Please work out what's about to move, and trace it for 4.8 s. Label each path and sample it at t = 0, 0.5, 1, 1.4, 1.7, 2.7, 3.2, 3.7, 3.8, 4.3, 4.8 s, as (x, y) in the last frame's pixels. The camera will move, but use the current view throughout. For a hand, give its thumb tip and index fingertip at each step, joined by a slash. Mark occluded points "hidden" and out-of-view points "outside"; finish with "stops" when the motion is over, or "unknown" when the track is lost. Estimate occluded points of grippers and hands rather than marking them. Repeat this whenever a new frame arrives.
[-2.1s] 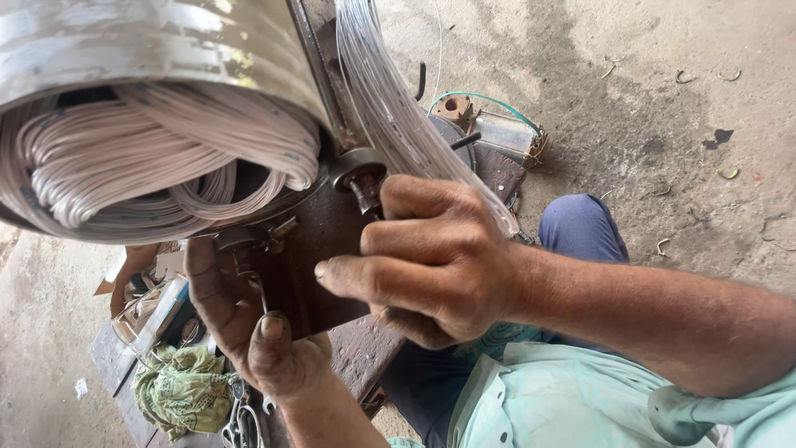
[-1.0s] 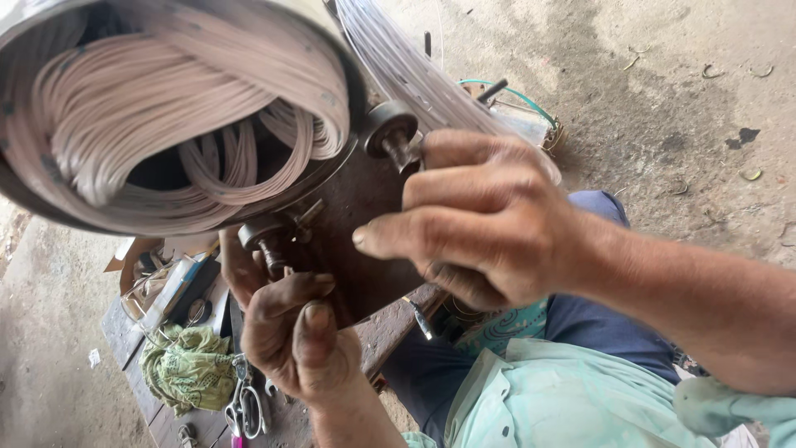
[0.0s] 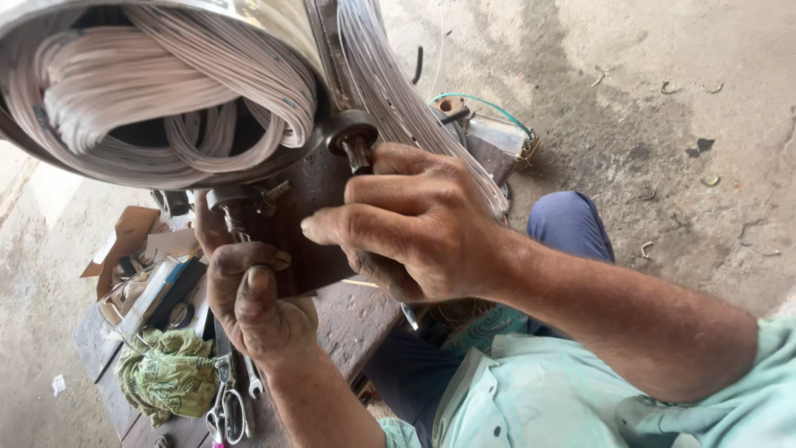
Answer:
metal motor stator with pale wire windings: (162, 75) (182, 84) (204, 58) (235, 3) (235, 3) (192, 76) (176, 98) (200, 118) (214, 108) (225, 107) (216, 96)
dark brown metal swivel stand with rollers: (298, 218) (300, 224) (301, 220) (366, 233) stops
thin white lead wire: hidden hidden hidden hidden hidden (223, 112) (211, 105) (322, 192) (338, 141) (273, 123) (331, 158)
left hand: (256, 278)/(287, 270) (253, 289)/(276, 259) (196, 266)/(195, 221) (129, 220)/(29, 211) (92, 223)/(15, 209) (292, 203)/(229, 129) (286, 186)/(239, 138) (277, 178)/(272, 151) (265, 180)/(269, 155) (250, 165)/(234, 114) (234, 141)/(238, 132)
right hand: (333, 238)/(320, 233) (316, 247)/(300, 219) unknown

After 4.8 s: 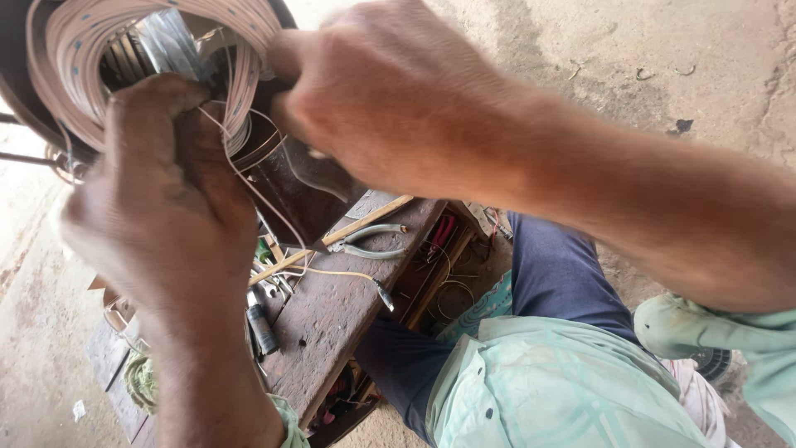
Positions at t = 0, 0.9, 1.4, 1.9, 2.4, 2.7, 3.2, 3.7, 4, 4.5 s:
metal motor stator with pale wire windings: (149, 62) (111, 75) (163, 77) (159, 82) stops
thin white lead wire: (267, 122) (266, 136) (266, 145) (256, 159) (212, 159) (231, 184) (239, 187) (214, 178) (213, 169) (211, 155)
left hand: (175, 106)/(181, 101) (196, 149)/(170, 145) (192, 159)/(171, 144) (265, 200)/(246, 131) (250, 192)/(206, 164) (234, 210)/(167, 173) (222, 209)/(152, 170) (243, 221)/(154, 170) (250, 236)/(162, 178) (262, 245)/(161, 177)
right hand: (310, 111)/(317, 98) (193, 125)/(211, 128) (320, 134)/(335, 140) (339, 162)/(352, 185) (262, 142)/(277, 148) (312, 158)/(324, 163) (233, 120)/(269, 137) (223, 169)/(218, 154) (257, 189)/(243, 162) (230, 178)/(209, 153)

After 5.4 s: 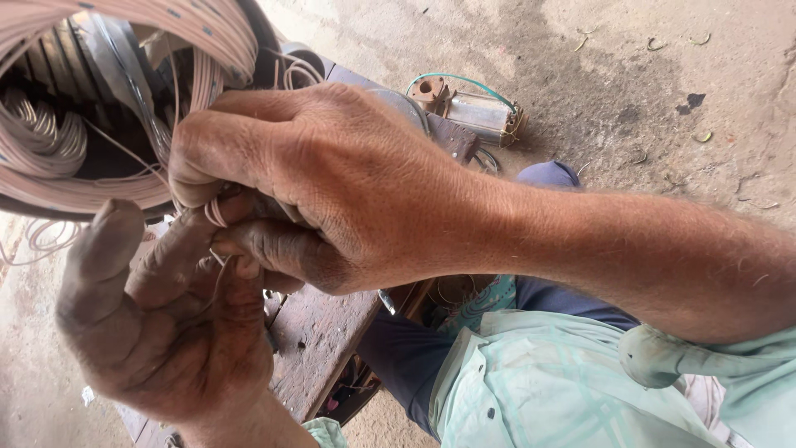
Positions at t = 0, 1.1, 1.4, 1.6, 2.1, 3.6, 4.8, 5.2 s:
thin white lead wire: (215, 212) (232, 160) (214, 166) (236, 145) (236, 145) (197, 243) (256, 198) (256, 198)
left hand: (231, 248)/(107, 207) (286, 246)/(193, 216) (333, 254)/(284, 220) (230, 239)/(172, 222) (134, 249)/(47, 258) (229, 211)/(181, 173) (318, 225)/(219, 162) (286, 232)/(170, 165)
right hand: (249, 225)/(225, 195) (259, 177)/(242, 172) (273, 140)/(205, 83) (306, 144)/(230, 97) (274, 130)/(210, 97) (299, 174)/(219, 124) (293, 138)/(267, 106) (229, 131)/(203, 103)

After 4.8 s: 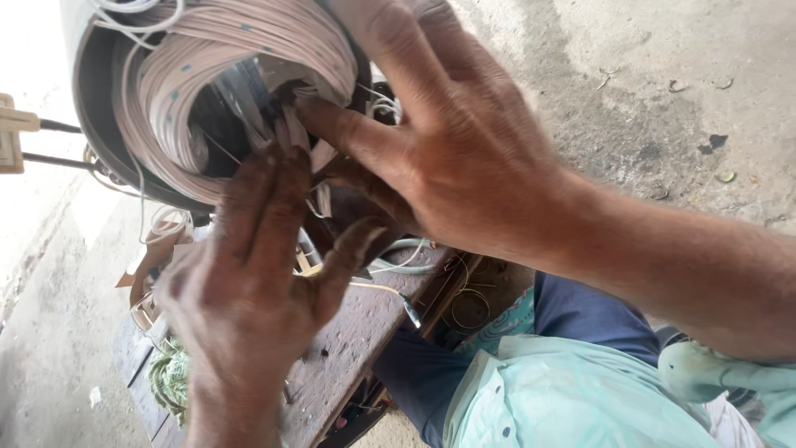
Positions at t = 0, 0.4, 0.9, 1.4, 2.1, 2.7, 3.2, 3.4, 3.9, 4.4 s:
thin white lead wire: (318, 197) (318, 197) (294, 193) (317, 194) stops
thin wooden stick: (400, 235) (400, 235) (400, 235) (400, 235) (400, 235) (400, 235) (400, 235) (400, 235) (382, 242) (247, 320)
left hand: (366, 222)/(293, 166) (343, 224)/(266, 163) (304, 203)/(273, 188) (346, 215)/(292, 178) (324, 249)/(292, 226) (321, 219)/(277, 165) (246, 308)/(154, 270) (210, 338)/(156, 315) (356, 321)/(342, 302) (245, 316)/(268, 311)
right hand: (351, 151)/(335, 124) (320, 140)/(306, 118) (317, 143)/(309, 132) (318, 136)/(295, 127) (317, 149)/(320, 150) (312, 138)/(306, 140) (367, 121)/(354, 66) (480, 60)/(474, 72) (403, 238)/(405, 234) (381, 344)/(387, 334)

